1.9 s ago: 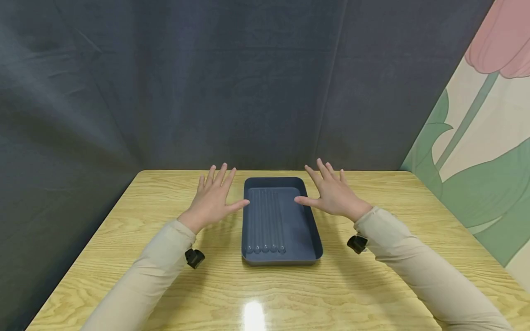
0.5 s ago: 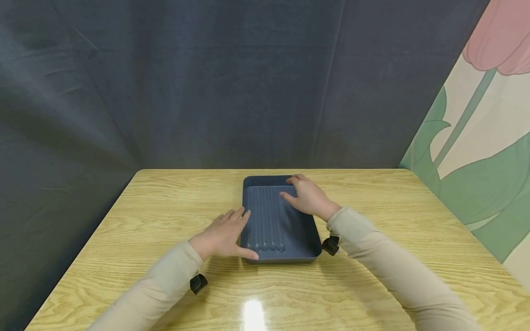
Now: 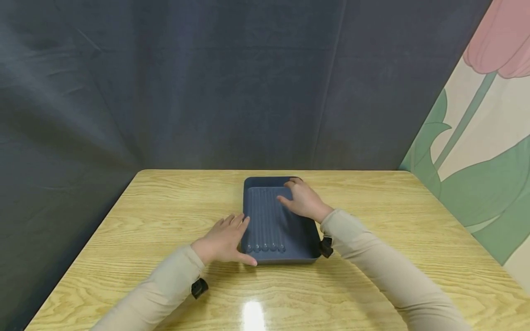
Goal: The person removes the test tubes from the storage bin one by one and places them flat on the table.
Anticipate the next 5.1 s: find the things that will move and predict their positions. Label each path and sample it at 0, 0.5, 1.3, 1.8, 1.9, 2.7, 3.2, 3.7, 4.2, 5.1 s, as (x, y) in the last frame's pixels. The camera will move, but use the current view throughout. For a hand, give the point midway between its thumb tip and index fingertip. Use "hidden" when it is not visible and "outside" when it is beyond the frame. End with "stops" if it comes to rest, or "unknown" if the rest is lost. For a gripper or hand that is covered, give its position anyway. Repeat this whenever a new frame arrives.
right hand: (287, 191) (282, 195) (282, 197) (283, 203) (283, 203) (287, 214) (288, 215) (288, 215) (289, 213) (284, 203)

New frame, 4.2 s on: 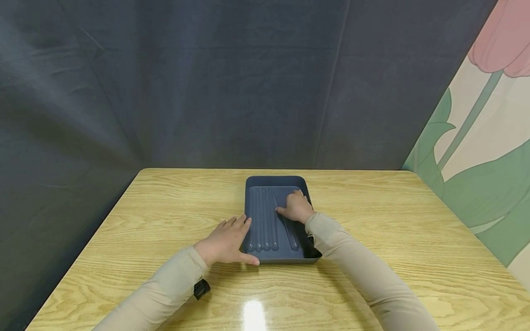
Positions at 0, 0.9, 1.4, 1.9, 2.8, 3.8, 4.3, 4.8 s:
clear glass test tube: (286, 218) (283, 210) (283, 204) (286, 199) (290, 195) (297, 193) (302, 190) (305, 189)
right hand: (290, 212) (286, 202) (285, 196) (286, 192) (291, 188) (298, 185) (303, 182) (305, 180)

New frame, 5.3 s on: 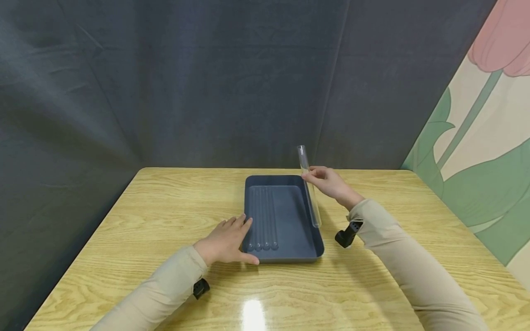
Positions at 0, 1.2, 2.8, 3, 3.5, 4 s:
clear glass test tube: (310, 187) (317, 187) (323, 192) (324, 192) (326, 195) (328, 199)
right hand: (309, 177) (316, 176) (323, 183) (324, 185) (326, 186) (327, 189)

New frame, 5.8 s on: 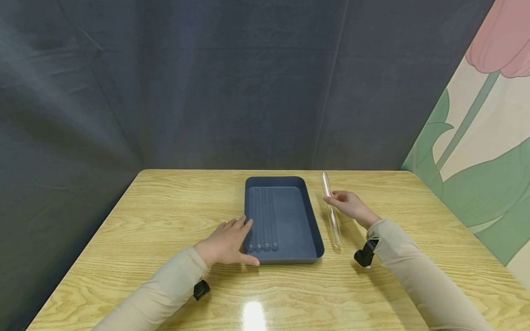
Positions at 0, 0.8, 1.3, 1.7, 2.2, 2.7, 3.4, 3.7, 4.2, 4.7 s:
clear glass test tube: (331, 210) (331, 214) (331, 215) (330, 215) (329, 217) (327, 220) (326, 221) stops
right hand: (332, 198) (332, 201) (332, 202) (330, 205) (330, 206) (330, 211) (330, 213) (328, 215) (329, 214) (330, 204)

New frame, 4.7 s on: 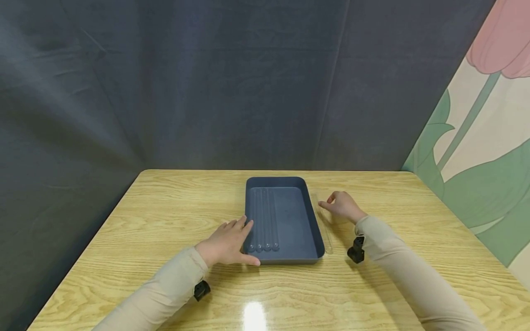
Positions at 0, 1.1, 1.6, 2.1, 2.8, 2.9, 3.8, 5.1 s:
right hand: (331, 204) (312, 182) (297, 186) (288, 191) (281, 198) (280, 200) (278, 208) (282, 213)

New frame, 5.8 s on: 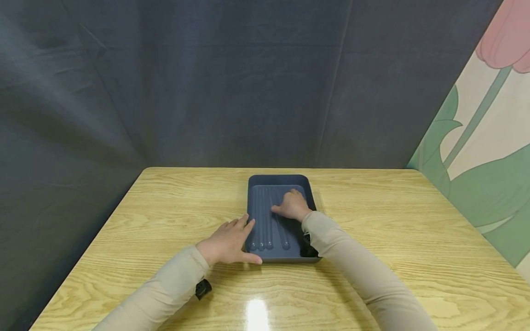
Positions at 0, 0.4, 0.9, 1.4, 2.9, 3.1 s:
clear glass test tube: (279, 217) (281, 216) (283, 213) (285, 210) (297, 195) hidden
right hand: (285, 212) (285, 210) (287, 207) (291, 201) (304, 190) unknown

